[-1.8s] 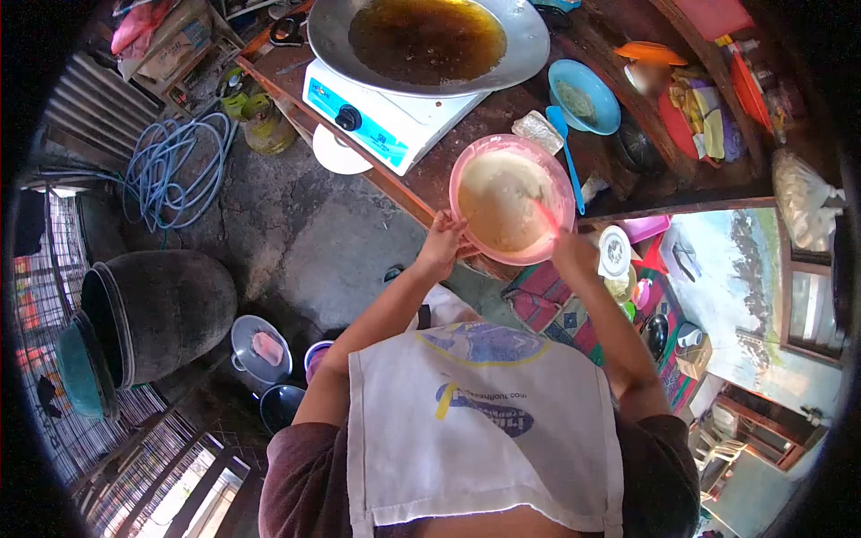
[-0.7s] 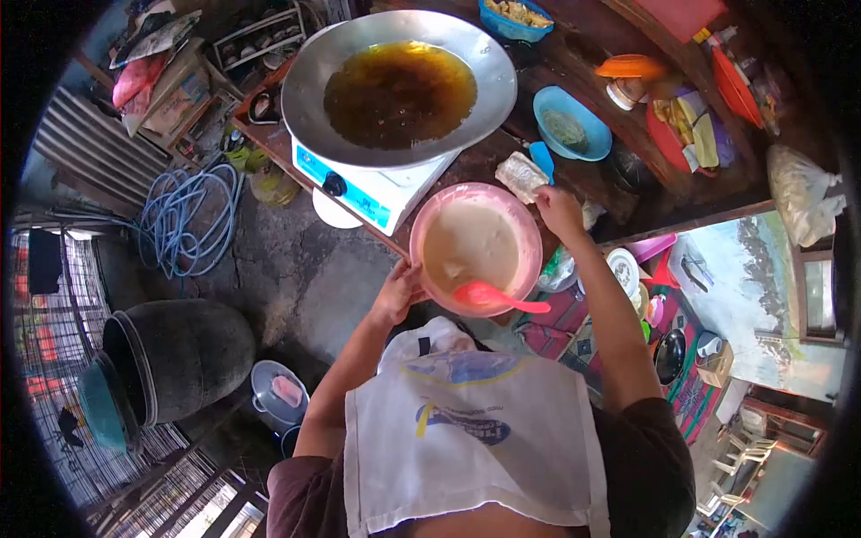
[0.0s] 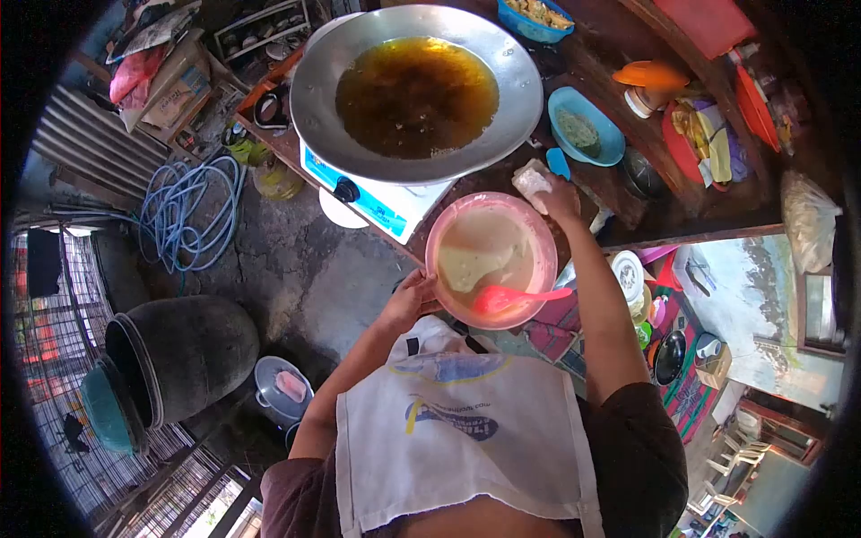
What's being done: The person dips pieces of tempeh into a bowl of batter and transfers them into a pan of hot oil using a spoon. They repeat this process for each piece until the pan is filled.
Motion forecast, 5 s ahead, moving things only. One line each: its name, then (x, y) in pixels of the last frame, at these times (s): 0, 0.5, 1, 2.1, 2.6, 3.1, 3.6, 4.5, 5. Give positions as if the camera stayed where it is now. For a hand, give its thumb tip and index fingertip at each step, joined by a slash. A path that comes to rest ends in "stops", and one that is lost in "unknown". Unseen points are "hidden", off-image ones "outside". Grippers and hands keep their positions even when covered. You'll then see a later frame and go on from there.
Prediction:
pink plastic batter bowl: (491, 261) (491, 261) (489, 260) (489, 262) (488, 265) (482, 292) (459, 303) (455, 305) (449, 307)
pink plastic spoon: (515, 299) (515, 299) (515, 299) (515, 299) (520, 288) (501, 303) (489, 301) (475, 324) (458, 324)
tempeh slice: (534, 184) (473, 267) (473, 267) (473, 267) (473, 267) (466, 294) (448, 272) (443, 305) (434, 306)
tempeh slice: hidden (535, 188) (528, 190) (493, 238) (432, 321) stops
left hand: (433, 272)/(441, 275) (432, 273)/(440, 277) (433, 274)/(440, 276) (431, 274)/(441, 280) (446, 289)/(445, 280) (441, 323)/(437, 311) (418, 340)/(415, 329) (413, 346)/(410, 333) (408, 347)/(407, 334)
right hand: (538, 192)/(551, 172) (527, 205)/(536, 187) (537, 193)/(548, 171) (521, 219)/(519, 207) (563, 292)/(557, 281) (528, 296)/(529, 284) (509, 296)/(505, 281) (509, 306)/(510, 291) (483, 313)/(484, 300)

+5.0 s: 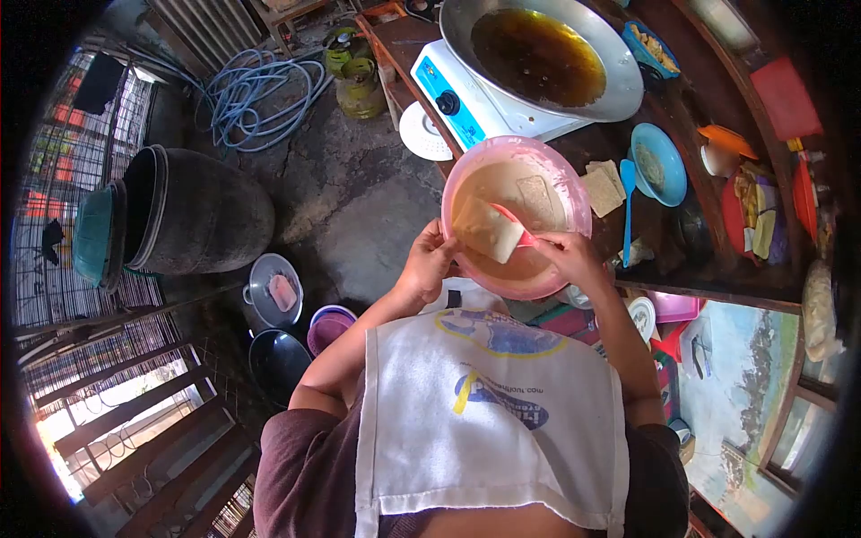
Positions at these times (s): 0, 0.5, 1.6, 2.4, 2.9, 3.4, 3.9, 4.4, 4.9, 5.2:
pink plastic batter bowl: (515, 218) (501, 148) (462, 177) (513, 200) (500, 191) (500, 183) (495, 182) (479, 179) (456, 120) (447, 140)
pink plastic spoon: (521, 233) (573, 123) (591, 50) (526, 199) (544, 205) (520, 183) (505, 184) (517, 187) (597, 77) (614, 89)
tempeh slice: (488, 229) (524, 110) (523, 55) stops
tempeh slice: (535, 196) (535, 196) (535, 196) (517, 203) (509, 206) (482, 177) (469, 179) (469, 182) (546, 53) (581, 81)
left hand: (460, 241)/(463, 230) (418, 175)/(424, 160) (396, 217)/(396, 202) (459, 232)/(456, 224) (446, 229)/(442, 223) (449, 221)/(447, 212) (444, 219)/(445, 206) (419, 220)/(418, 209) (372, 172)/(374, 151) (365, 196)/(365, 179)
right hand: (538, 244)/(539, 238) (601, 132)/(587, 136) (620, 66)/(615, 72) (561, 215)/(562, 197) (575, 214)/(581, 220) (545, 197)/(547, 189) (520, 194)/(525, 185) (537, 195)/(536, 190) (625, 88)/(616, 94) (628, 98)/(630, 98)

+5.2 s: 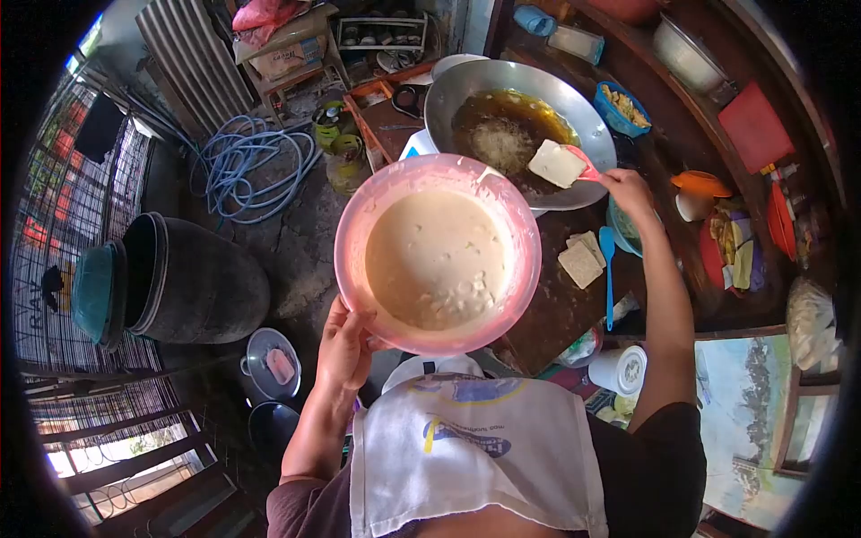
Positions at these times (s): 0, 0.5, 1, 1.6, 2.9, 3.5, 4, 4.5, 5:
pink plastic batter bowl: (437, 256) (471, 298) (520, 303) (509, 304) (511, 304) (509, 303) (509, 307) (500, 317) (504, 321)
pink plastic spoon: (588, 168) (603, 161) (542, 314) (530, 307) (530, 307) (530, 307) (537, 316) (524, 321) (502, 351)
tempeh slice: (580, 265) (580, 265) (580, 265) (575, 264) (492, 312) (492, 312) (495, 315) (490, 311) (480, 359)
tempeh slice: hidden hidden hidden hidden (574, 268) (514, 281) stops
left hand: (369, 311)/(367, 294) (411, 335)/(409, 327) (464, 324)/(466, 316) (462, 322)/(463, 316) (466, 323)/(466, 316) (468, 322)/(468, 313) (468, 330)/(469, 322) (458, 342)/(461, 334) (456, 351)/(458, 340)
right hand: (601, 177)/(603, 175) (627, 180)/(630, 182) (584, 314)/(583, 306) (579, 278)/(595, 263) (581, 268)/(591, 267) (551, 286)/(557, 271) (559, 331)/(558, 318) (536, 332)/(537, 322) (528, 361)/(526, 347)

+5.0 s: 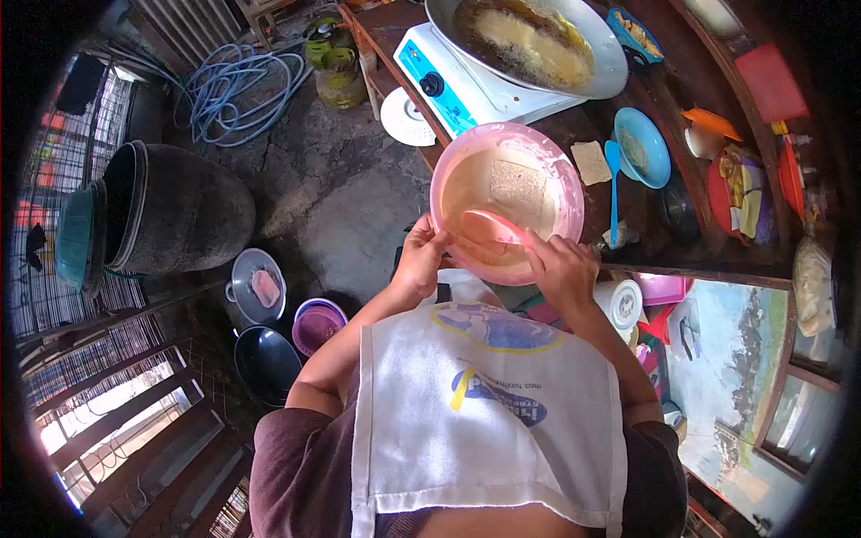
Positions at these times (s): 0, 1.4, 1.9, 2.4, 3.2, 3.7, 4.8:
pink plastic batter bowl: (507, 203) (497, 199) (469, 187) (438, 98) (444, 139) (470, 166) (439, 172)
pink plastic spoon: (506, 231) (512, 218) (504, 203) (572, 55) (594, 40) (543, 138) (495, 142)
tempeh slice: (480, 245) (470, 215) (458, 203) (505, 46) (527, 60) stops
left hand: (452, 236)/(455, 223) (443, 228)/(445, 219) (410, 222)/(412, 213) (349, 155)/(348, 138) (373, 192)/(370, 175) (415, 214)/(409, 207) (394, 217)/(390, 212)
right hand: (535, 250)/(532, 232) (534, 229)/(537, 220) (524, 211)/(522, 206) (590, 71)/(581, 75) (629, 70)/(628, 70) (573, 153)/(569, 139) (523, 155)/(528, 144)

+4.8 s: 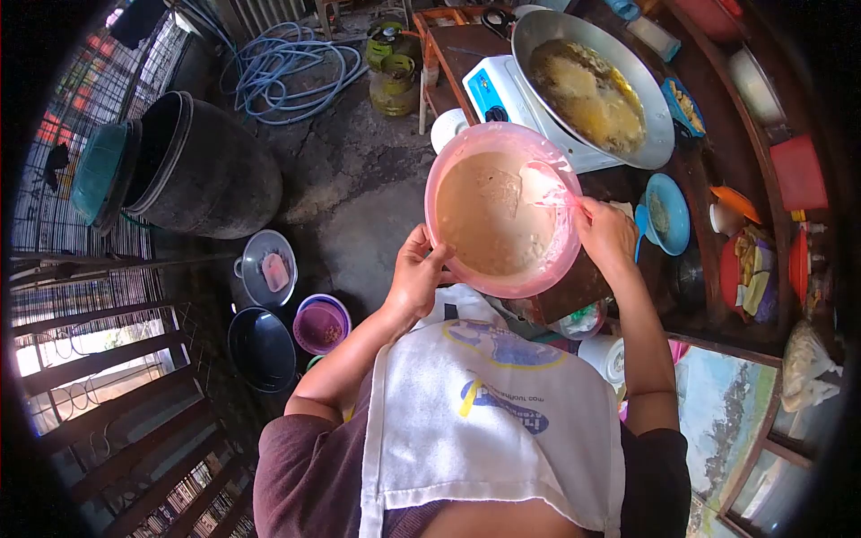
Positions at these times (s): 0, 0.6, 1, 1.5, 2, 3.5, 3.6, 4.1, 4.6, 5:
pink plastic batter bowl: (503, 210) (495, 209) (494, 195) (500, 197) (502, 195) (489, 114) (489, 120) (523, 187) (543, 242) (552, 245)
pink plastic spoon: (556, 194) (519, 202) (514, 192) (535, 209) (513, 216) (620, 58) (622, 52) (644, 119) (592, 233) (592, 233)
tempeh slice: (500, 190) (473, 195) (475, 212) (487, 210) (477, 206) (575, 70) stops
left hand: (452, 241)/(449, 235) (443, 241)/(443, 234) (438, 228)/(434, 224) (444, 228)/(442, 221) (448, 226)/(450, 220) (410, 153)/(409, 132) (409, 160)/(408, 139) (449, 214)/(452, 198) (489, 248)/(490, 242) (504, 249)/(503, 246)
right hand: (576, 210)/(580, 200) (537, 213)/(535, 210) (553, 221)/(550, 200) (562, 223)/(565, 216) (530, 228)/(534, 222) (633, 72)/(634, 71) (635, 65)/(638, 61) (673, 151)/(665, 153) (615, 233)/(637, 222) (611, 236)/(643, 224)

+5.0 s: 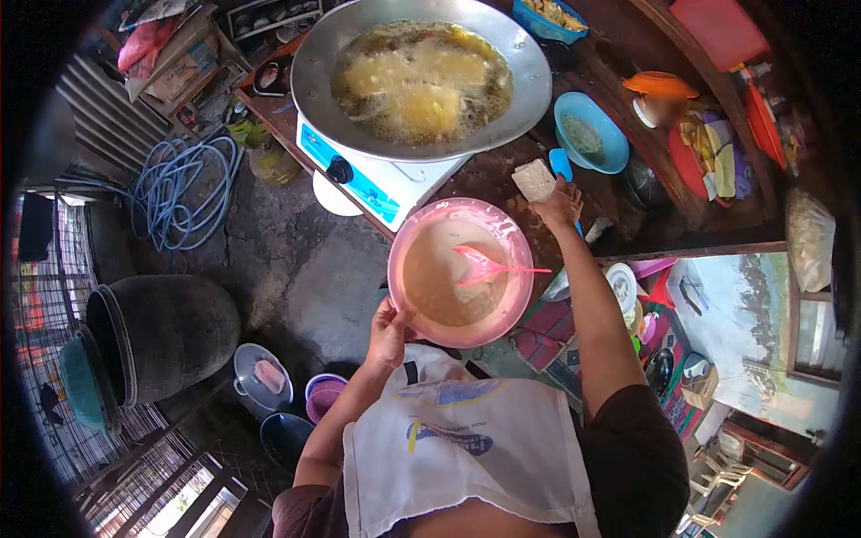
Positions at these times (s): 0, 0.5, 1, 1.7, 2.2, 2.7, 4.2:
pink plastic batter bowl: (460, 273) (460, 269) (461, 269) (459, 269) (456, 271) (444, 287) (428, 318)
pink plastic spoon: (491, 268) (491, 268) (491, 268) (491, 268) (465, 262) (463, 309) (422, 354)
tempeh slice: (535, 182) (534, 185) (442, 281) (442, 281) (442, 281) (426, 297) (414, 325)
tempeh slice: hidden hidden (536, 184) (529, 182) (450, 226) stops
left hand: (411, 308)/(409, 305) (413, 304)/(412, 299) (413, 304)/(413, 298) (413, 303)/(414, 292) (414, 304)/(414, 294) (405, 326)/(405, 319) (385, 359)/(384, 351)
right hand: (533, 207)/(563, 173) (547, 194)/(556, 181) (539, 202)/(559, 184) (539, 189)/(549, 176) (501, 264)/(501, 246) (499, 301)/(497, 289) (461, 320)/(459, 306)

